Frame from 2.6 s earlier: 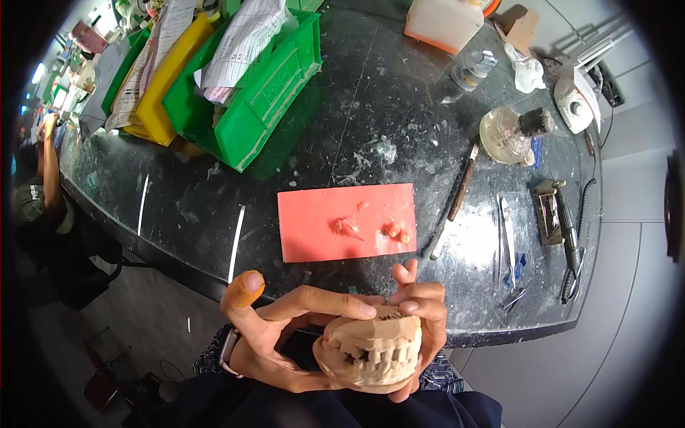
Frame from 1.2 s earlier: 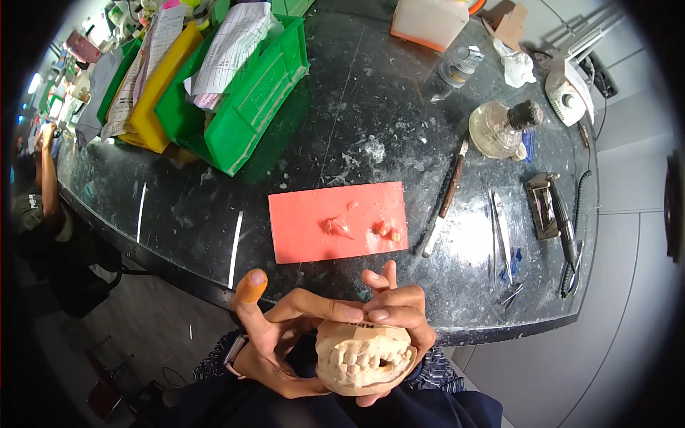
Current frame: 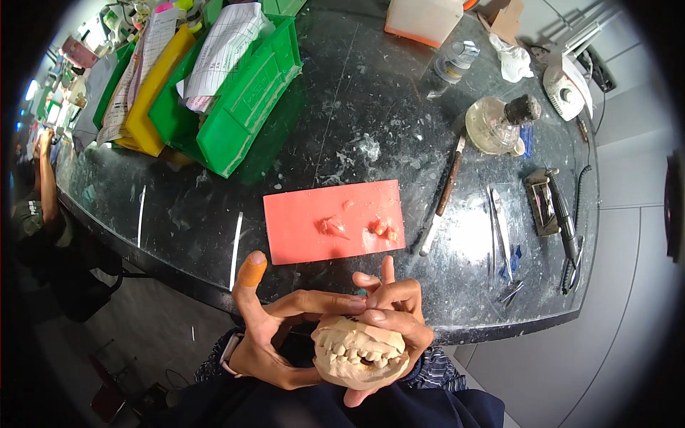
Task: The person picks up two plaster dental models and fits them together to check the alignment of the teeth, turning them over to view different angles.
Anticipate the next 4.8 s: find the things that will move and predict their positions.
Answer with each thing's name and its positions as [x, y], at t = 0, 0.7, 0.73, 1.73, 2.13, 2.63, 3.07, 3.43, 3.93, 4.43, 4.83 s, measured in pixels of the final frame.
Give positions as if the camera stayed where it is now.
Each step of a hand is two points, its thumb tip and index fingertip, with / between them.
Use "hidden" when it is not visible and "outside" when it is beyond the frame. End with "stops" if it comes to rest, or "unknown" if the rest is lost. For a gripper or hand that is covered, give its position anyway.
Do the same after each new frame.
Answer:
upper plaster dental model: [361, 337] [343, 320] [344, 319] [345, 320] [347, 322] [340, 304] [341, 285] [341, 313] [338, 321] [331, 323] [322, 322]
lower plaster dental model: [361, 373] [347, 358] [348, 357] [350, 358] [352, 359] [348, 342] [357, 326] [379, 349] [377, 356] [373, 354] [361, 353]
left hand: [350, 366]/[255, 254] [340, 357]/[229, 238] [343, 357]/[231, 238] [344, 363]/[219, 243] [345, 365]/[251, 237] [339, 360]/[234, 231] [308, 339]/[221, 228] [309, 345]/[251, 208] [305, 353]/[280, 214] [295, 353]/[252, 214] [286, 343]/[254, 220]
right hand: [346, 409]/[364, 315] [340, 388]/[362, 287] [340, 386]/[362, 286] [341, 397]/[356, 289] [337, 386]/[365, 292] [332, 376]/[390, 295] [318, 347]/[404, 295] [365, 364]/[409, 272] [350, 376]/[402, 306] [367, 344]/[361, 282] [353, 370]/[382, 306]

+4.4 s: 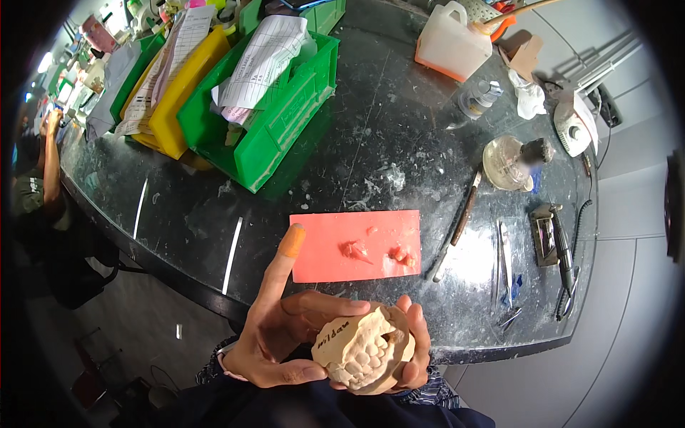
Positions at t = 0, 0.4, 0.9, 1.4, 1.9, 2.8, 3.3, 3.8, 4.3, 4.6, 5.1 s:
lower plaster dental model: [383, 369] [377, 369] [360, 369] [355, 369] [357, 378] [358, 378] [339, 373] [351, 382] [342, 384] [346, 383] [347, 379]
left hand: [323, 368]/[284, 232] [313, 359]/[286, 238] [335, 385]/[264, 254] [349, 385]/[225, 253] [355, 387]/[312, 276] [355, 380]/[260, 260] [353, 378]/[258, 251] [378, 383]/[268, 254] [369, 384]/[264, 260] [370, 383]/[266, 250] [376, 377]/[306, 263]
right hand: [379, 360]/[375, 302] [366, 384]/[401, 326] [335, 376]/[364, 401] [342, 389]/[422, 341] [333, 390]/[371, 318] [337, 402]/[379, 324] [350, 401]/[371, 306] [383, 403]/[380, 309] [337, 377]/[371, 316] [328, 368]/[378, 320] [339, 379]/[391, 313]

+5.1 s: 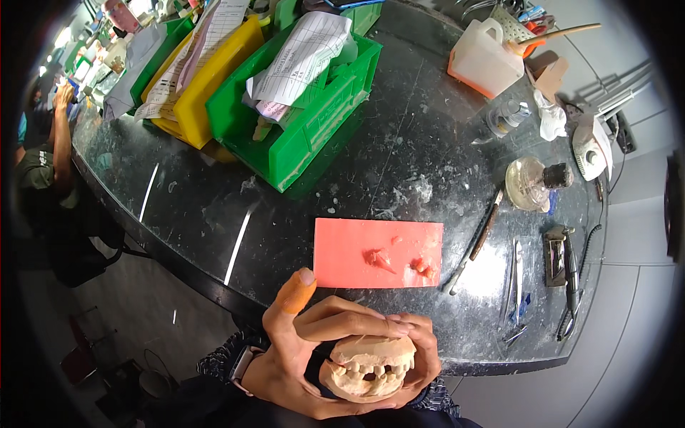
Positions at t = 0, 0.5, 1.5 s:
left hand: [391, 385]/[343, 274] [387, 383]/[369, 293] [388, 387]/[339, 274]
right hand: [351, 385]/[409, 323] [356, 382]/[402, 326] [361, 374]/[399, 319]

